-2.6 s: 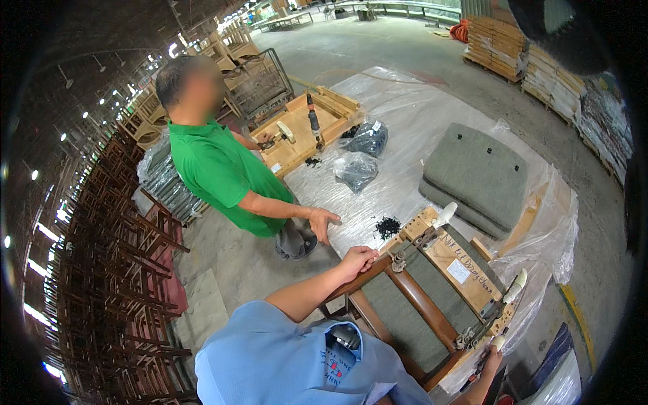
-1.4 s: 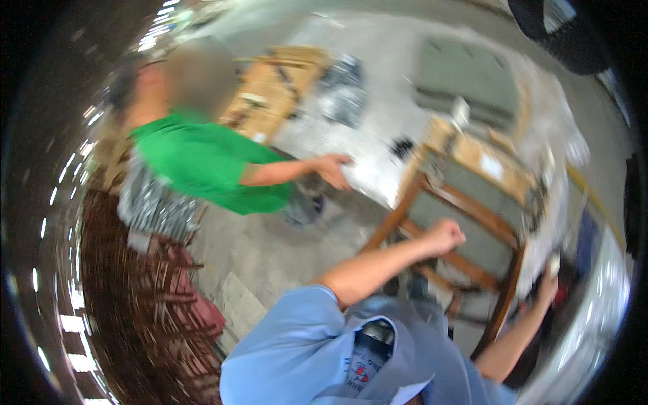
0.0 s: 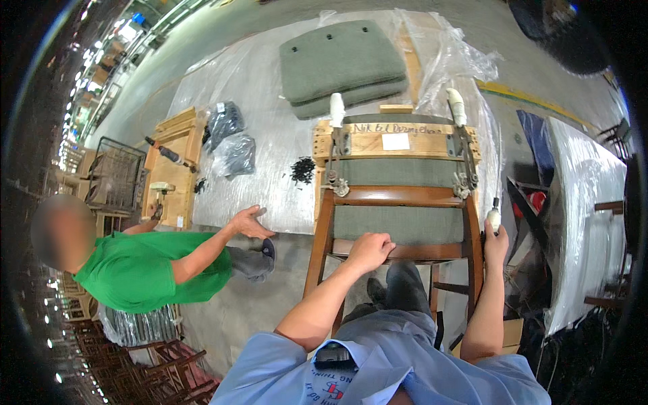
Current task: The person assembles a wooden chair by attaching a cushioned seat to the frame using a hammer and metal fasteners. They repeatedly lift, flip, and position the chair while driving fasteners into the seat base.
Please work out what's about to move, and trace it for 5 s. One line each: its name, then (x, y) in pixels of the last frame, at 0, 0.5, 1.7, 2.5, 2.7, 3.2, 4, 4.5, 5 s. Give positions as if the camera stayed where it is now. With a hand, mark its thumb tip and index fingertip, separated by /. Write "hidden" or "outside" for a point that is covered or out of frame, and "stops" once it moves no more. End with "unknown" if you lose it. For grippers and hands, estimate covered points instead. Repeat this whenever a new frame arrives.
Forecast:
long-bit pneumatic screwdriver: (493, 221) (500, 223) (465, 352) (420, 333) (413, 328) (416, 330) (427, 324) stops
left hand: (394, 245)/(387, 247) (395, 250)/(388, 253) (388, 217)/(391, 224) (387, 228)/(388, 236) (377, 224)/(380, 231) (380, 226)/(383, 232) (379, 224)/(385, 232) (396, 239)/(400, 241) (401, 249)/(401, 252)
right hand: (487, 221)/(493, 226) (495, 229)/(495, 231) (466, 360)/(456, 359) (424, 341)/(416, 341) (420, 335)/(410, 334) (424, 337)/(412, 335) (438, 325)/(423, 337) (427, 340)/(418, 337) (426, 330)/(421, 322)

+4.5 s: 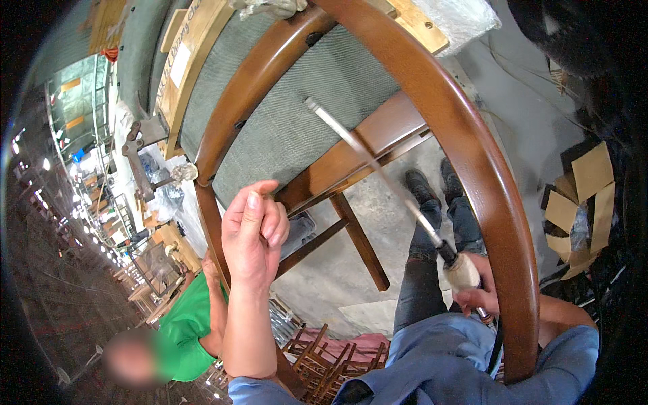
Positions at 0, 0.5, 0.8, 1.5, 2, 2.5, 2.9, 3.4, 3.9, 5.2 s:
long-bit pneumatic screwdriver: (459, 269) (465, 251) (466, 251) (469, 246) (469, 250) (467, 243) (465, 238) (470, 279) (416, 291) (394, 287)
left hand: (247, 193)/(272, 179) (274, 199)/(292, 195) (278, 200)/(296, 196) (285, 200)/(301, 197) (293, 201)/(309, 200) (297, 203)/(311, 200) (310, 206)/(319, 195) (282, 160)/(287, 146) (267, 132)/(270, 117) (267, 157)/(278, 143)
right hand: (458, 299)/(451, 286) (464, 267)/(452, 251) (468, 271)/(456, 251) (480, 244)/(464, 260) (470, 265)/(459, 270) (470, 253)/(456, 270) (466, 257)/(461, 268) (467, 293)/(469, 291) (416, 300)/(417, 305) (402, 303)/(397, 288)

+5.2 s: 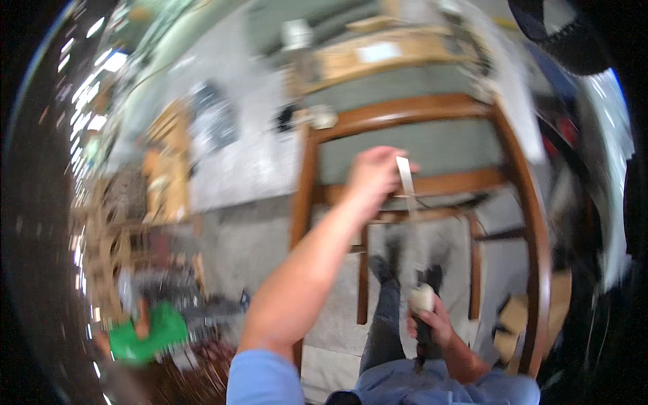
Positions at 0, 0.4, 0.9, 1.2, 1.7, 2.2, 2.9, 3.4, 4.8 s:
long-bit pneumatic screwdriver: (421, 297) (421, 279) (428, 274) (429, 272) (433, 273) (435, 273) (434, 274) (426, 276) (424, 266)
left hand: (420, 151)/(423, 149) (423, 177)/(417, 183) (425, 177)/(419, 183) (429, 176)/(422, 179) (429, 176)/(422, 182) (431, 176)/(424, 183) (432, 180)/(424, 185) (423, 177)/(415, 190) (392, 149)/(400, 147)
right hand: (428, 309)/(420, 300) (417, 292)/(411, 285) (423, 287)/(417, 281) (427, 284)/(421, 279) (428, 284)/(424, 278) (430, 288)/(427, 280) (429, 290)/(426, 285) (420, 294)/(417, 284) (415, 283)/(415, 271)

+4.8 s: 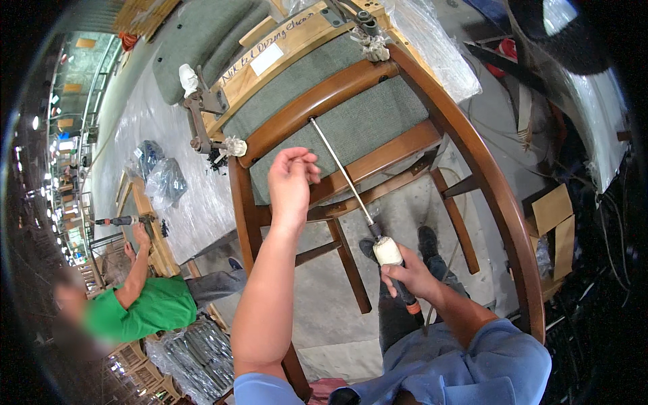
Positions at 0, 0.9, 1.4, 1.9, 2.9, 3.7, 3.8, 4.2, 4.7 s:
long-bit pneumatic screwdriver: (386, 250) (388, 277) (385, 274) (365, 286) (342, 282) (325, 265) (325, 266) (328, 265) (360, 283)
left hand: (301, 159)/(309, 153) (278, 151)/(278, 143) (280, 148)/(278, 139) (366, 179)/(354, 146) (367, 184)/(359, 153) (365, 184)/(362, 152) (365, 184)/(361, 150) (366, 183)/(361, 149) (370, 194)/(362, 149)
right hand: (382, 270)/(378, 257) (388, 295)/(384, 284) (385, 292)/(381, 279) (367, 303)/(359, 288) (338, 297)/(332, 280) (328, 301)/(325, 299) (328, 301)/(325, 302) (332, 303)/(329, 293) (363, 295)/(362, 290)

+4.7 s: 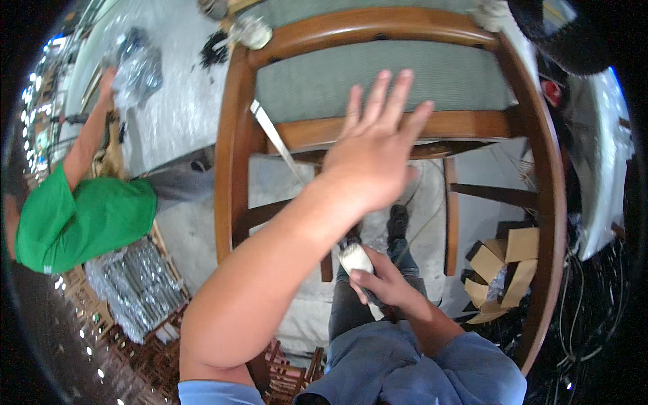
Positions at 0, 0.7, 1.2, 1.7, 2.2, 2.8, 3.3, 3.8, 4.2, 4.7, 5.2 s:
long-bit pneumatic screwdriver: (353, 258) (567, 272) (517, 29) stops
wooden chair with green cushions: (385, 109) (385, 109) (385, 109) (385, 109) (385, 109) (385, 109) (385, 109) (385, 109) (385, 109) (380, 85) (383, 87)
left hand: (411, 159)/(427, 103) (407, 165)/(415, 104) (419, 171)/(418, 116) (437, 150)/(424, 107) (431, 74)/(417, 64) outside outside outside unknown
right hand: (352, 274)/(348, 265) (544, 267)/(550, 257) (492, 26)/(502, 31) outside outside unknown

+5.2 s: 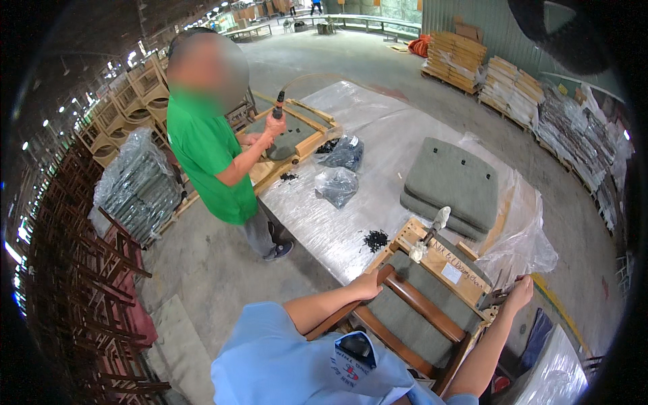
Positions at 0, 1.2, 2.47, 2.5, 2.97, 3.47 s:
wooden chair with green cushions: (407, 326) (406, 327) (388, 386) (389, 390) outside outside
left hand: (382, 288)/(376, 273) (387, 283)/(375, 289) (343, 302)/(333, 314) (335, 306)/(326, 317) (298, 370)/(293, 368) outside
right hand: (527, 277)/(519, 280) (459, 357)/(459, 360) (425, 382)/(419, 386) (421, 385)/(414, 389) outside outside

